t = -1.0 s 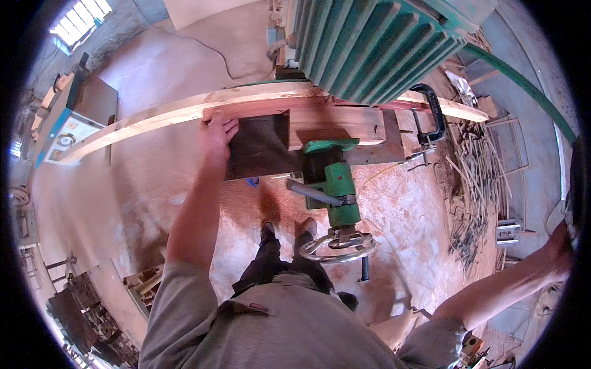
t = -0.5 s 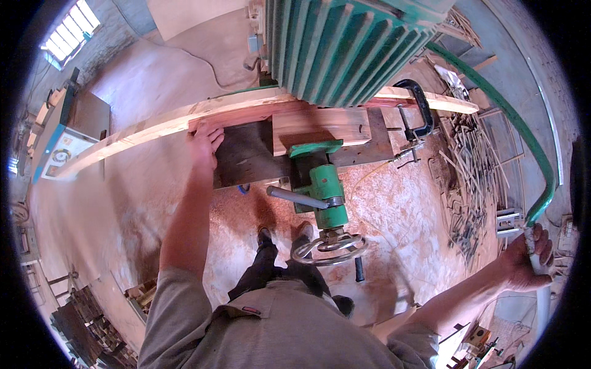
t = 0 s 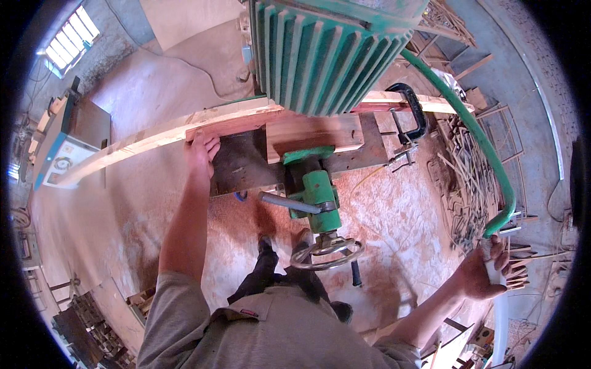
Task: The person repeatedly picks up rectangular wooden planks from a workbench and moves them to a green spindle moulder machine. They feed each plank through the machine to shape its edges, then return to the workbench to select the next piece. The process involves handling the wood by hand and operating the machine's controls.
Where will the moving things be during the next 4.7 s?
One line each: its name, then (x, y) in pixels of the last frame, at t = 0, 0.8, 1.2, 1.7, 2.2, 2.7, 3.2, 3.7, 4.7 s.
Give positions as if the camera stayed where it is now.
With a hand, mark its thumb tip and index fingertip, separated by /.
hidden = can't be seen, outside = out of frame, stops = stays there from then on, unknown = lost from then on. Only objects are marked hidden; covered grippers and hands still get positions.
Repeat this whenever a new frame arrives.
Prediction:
reddish wooden plank: (244, 123) (248, 121) (252, 120) (245, 126) (173, 140) (188, 176) (205, 148) (212, 131) (248, 124)
long green feed lever with grey grip: (494, 166) (500, 155) (509, 88) hidden hidden hidden hidden hidden hidden
dark metal clamp lever: (288, 203) (288, 203) (288, 203) (343, 199) (358, 195) stops
left hand: (200, 130)/(201, 132) (206, 127)/(213, 128) (228, 124)/(231, 123) (222, 128)/(224, 127) (149, 142)/(152, 144) (194, 187)/(185, 162) (151, 171)/(158, 169) (158, 142)/(162, 140) (193, 133)/(197, 131)
right hand: (503, 290)/(505, 272) (518, 283)/(521, 259) unknown

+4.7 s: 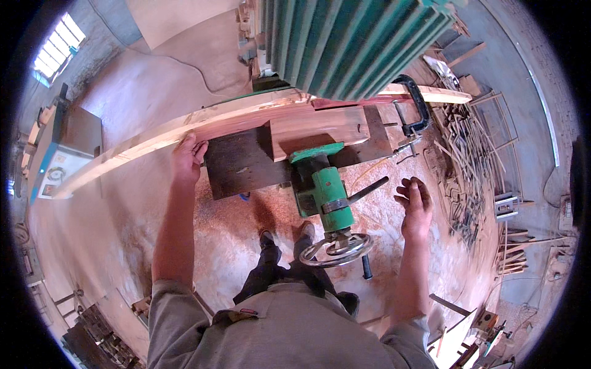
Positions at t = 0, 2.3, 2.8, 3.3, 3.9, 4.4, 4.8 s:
long green feed lever with grey grip: hidden hidden (552, 119) (528, 145) (482, 144) (490, 148) hidden

